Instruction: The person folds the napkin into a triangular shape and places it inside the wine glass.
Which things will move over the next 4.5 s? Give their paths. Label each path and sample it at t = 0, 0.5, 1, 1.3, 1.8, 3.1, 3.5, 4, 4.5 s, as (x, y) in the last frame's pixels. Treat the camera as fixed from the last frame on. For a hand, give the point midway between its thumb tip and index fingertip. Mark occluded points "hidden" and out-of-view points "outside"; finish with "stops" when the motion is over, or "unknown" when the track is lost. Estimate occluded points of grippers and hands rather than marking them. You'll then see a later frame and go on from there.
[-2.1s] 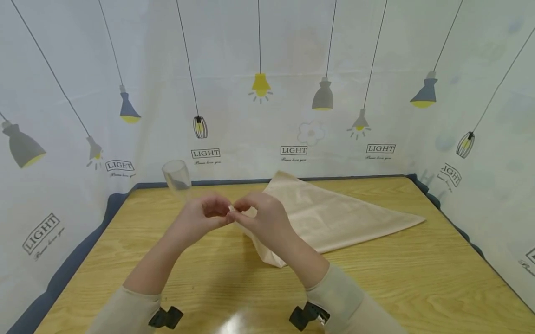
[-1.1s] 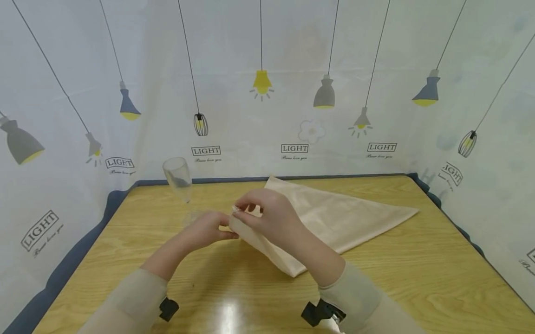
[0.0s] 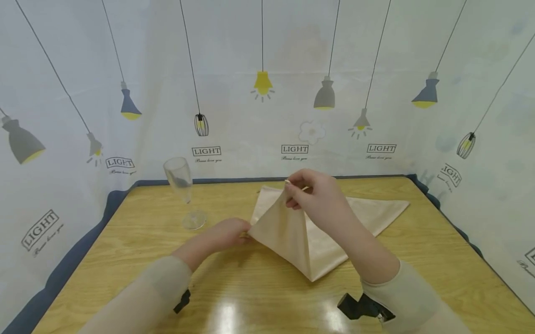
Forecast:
left hand: (255, 238) (258, 233) (262, 224) (263, 220) (266, 213) (247, 230) (240, 235) (239, 233) (237, 228)
right hand: (284, 187) (298, 191) (307, 188) (313, 185) (321, 187) (354, 173) (359, 171) (364, 171) (368, 166)

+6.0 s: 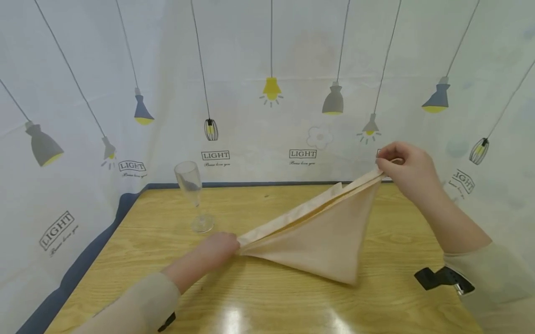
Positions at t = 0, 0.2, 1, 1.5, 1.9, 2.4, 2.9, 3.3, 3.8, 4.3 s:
cream satin napkin: (324, 234) (326, 234) (327, 239) (328, 239) (328, 240) (329, 239) (324, 239) (316, 237) (313, 230) (321, 233)
left hand: (232, 248) (236, 250) (253, 238) (252, 240) (257, 237) (263, 234) (255, 238) (244, 240) (236, 248) (249, 245)
right hand: (374, 159) (381, 164) (386, 166) (385, 167) (385, 168) (387, 167) (388, 168) (389, 165) (394, 155) (395, 156)

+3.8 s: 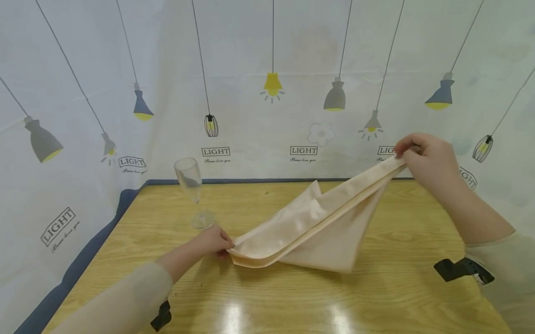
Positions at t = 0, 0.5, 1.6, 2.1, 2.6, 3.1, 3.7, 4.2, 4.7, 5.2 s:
cream satin napkin: (313, 228) (321, 231) (320, 238) (310, 240) (301, 240) (294, 242) (297, 241) (300, 242) (306, 240) (309, 233)
left hand: (237, 245) (249, 243) (287, 214) (275, 216) (258, 216) (247, 218) (239, 221) (238, 227) (243, 229) (249, 224)
right hand: (397, 153) (398, 153) (387, 163) (391, 165) (401, 165) (406, 164) (407, 171) (402, 178) (398, 180) (388, 179)

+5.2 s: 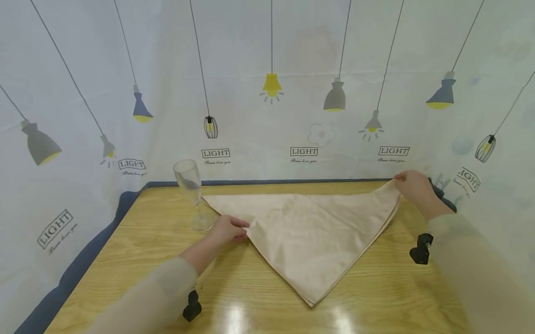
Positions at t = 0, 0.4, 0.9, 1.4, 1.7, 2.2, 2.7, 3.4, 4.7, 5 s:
left hand: (249, 226) (250, 226) (248, 234) (250, 241) (249, 244) (250, 246) (251, 249) (295, 280) (301, 283) (311, 281)
right hand: (389, 180) (376, 184) (342, 216) (323, 248) (325, 251) (326, 253) (327, 254) (318, 282) (314, 287) (323, 282)

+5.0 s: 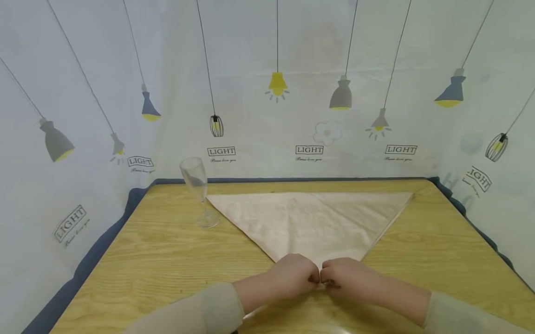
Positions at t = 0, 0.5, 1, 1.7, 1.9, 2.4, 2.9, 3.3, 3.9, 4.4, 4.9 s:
left hand: (315, 279) (319, 278) (318, 272) (318, 272) (317, 270) (319, 265) (320, 273) (319, 282) (311, 281) (310, 280) (312, 287)
right hand: (327, 280) (322, 277) (319, 270) (317, 271) (319, 268) (321, 266) (320, 273) (320, 280) (319, 282) (323, 286) (325, 289)

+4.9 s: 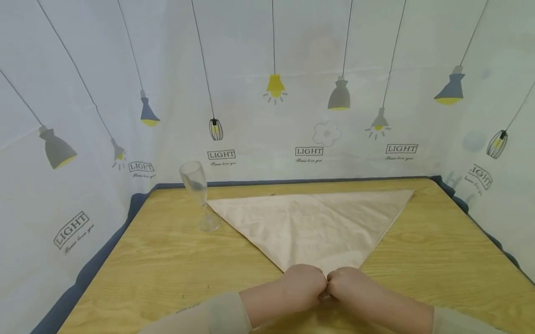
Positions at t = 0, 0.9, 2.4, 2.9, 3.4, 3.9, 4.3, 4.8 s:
left hand: (314, 290) (313, 283) (313, 277) (310, 272) (312, 267) stops
right hand: (327, 292) (334, 283) (329, 278) (326, 272) (327, 264) stops

